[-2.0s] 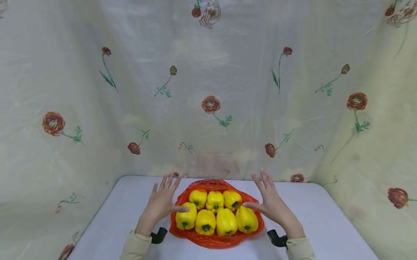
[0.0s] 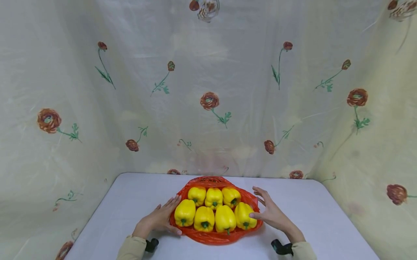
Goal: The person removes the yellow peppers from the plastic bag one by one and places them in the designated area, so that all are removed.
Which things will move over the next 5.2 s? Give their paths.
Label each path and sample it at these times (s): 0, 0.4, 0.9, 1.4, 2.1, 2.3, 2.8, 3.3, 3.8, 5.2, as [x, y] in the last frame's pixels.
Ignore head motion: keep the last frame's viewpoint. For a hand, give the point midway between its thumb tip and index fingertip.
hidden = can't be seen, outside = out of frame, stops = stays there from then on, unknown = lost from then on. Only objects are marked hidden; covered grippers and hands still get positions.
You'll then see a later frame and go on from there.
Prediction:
right hand: [251, 194] [251, 196] [249, 198] [250, 201] [248, 204] stops

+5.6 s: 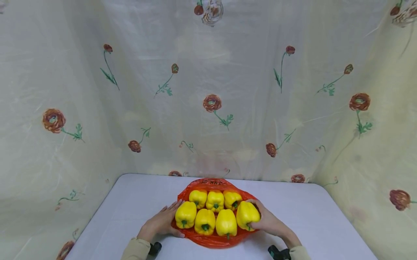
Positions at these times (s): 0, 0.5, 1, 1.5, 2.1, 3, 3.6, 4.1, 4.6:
yellow bell pepper: [248, 216] [251, 212] [256, 209] [264, 204] [269, 197] [270, 198] [269, 202] stops
right hand: [248, 206] [251, 204] [256, 201] [263, 195] [268, 189] [269, 190] [268, 194] stops

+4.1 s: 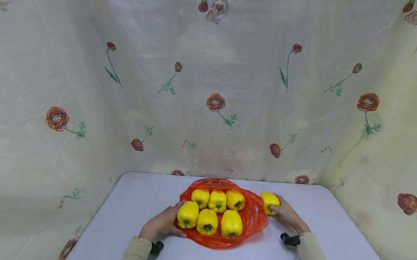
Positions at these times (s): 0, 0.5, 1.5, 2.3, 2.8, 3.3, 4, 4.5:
right hand: [270, 196] [269, 196] [277, 194] [283, 195] [285, 193] [282, 189] [269, 188] [254, 193]

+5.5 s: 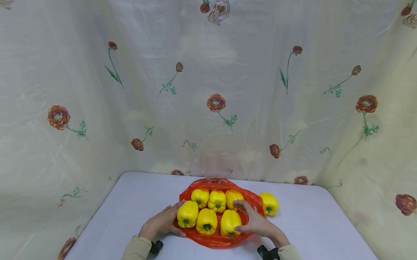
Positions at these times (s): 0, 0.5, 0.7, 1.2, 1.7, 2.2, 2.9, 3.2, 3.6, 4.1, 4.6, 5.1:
yellow bell pepper: [231, 223] [231, 223] [231, 223] [230, 223] [229, 223] [229, 222] [230, 217] [234, 215] [246, 208] [261, 201] [278, 198] [289, 197]
right hand: [236, 208] [234, 212] [235, 213] [233, 215] [232, 214] [232, 212] [234, 207] [237, 205] [248, 199] [262, 193] [279, 189] [290, 189]

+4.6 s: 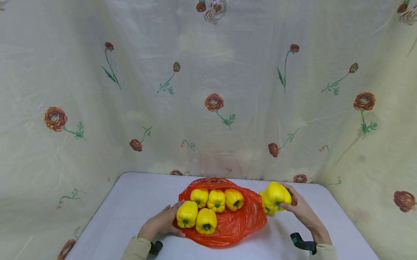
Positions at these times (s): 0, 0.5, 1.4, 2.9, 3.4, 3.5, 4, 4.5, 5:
yellow bell pepper: [277, 196] [288, 195] [291, 202] [289, 210] stops
right hand: [278, 188] [288, 188] [293, 193] [292, 199] [297, 198] [298, 197] [305, 192] [303, 185] [287, 180]

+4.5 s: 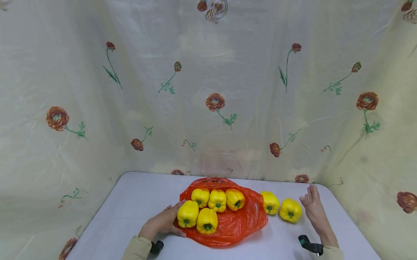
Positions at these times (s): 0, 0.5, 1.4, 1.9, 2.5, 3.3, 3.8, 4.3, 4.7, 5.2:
right hand: [305, 185] [289, 180] [252, 188] [239, 194] [227, 198] [215, 206] [213, 210] [212, 213] stops

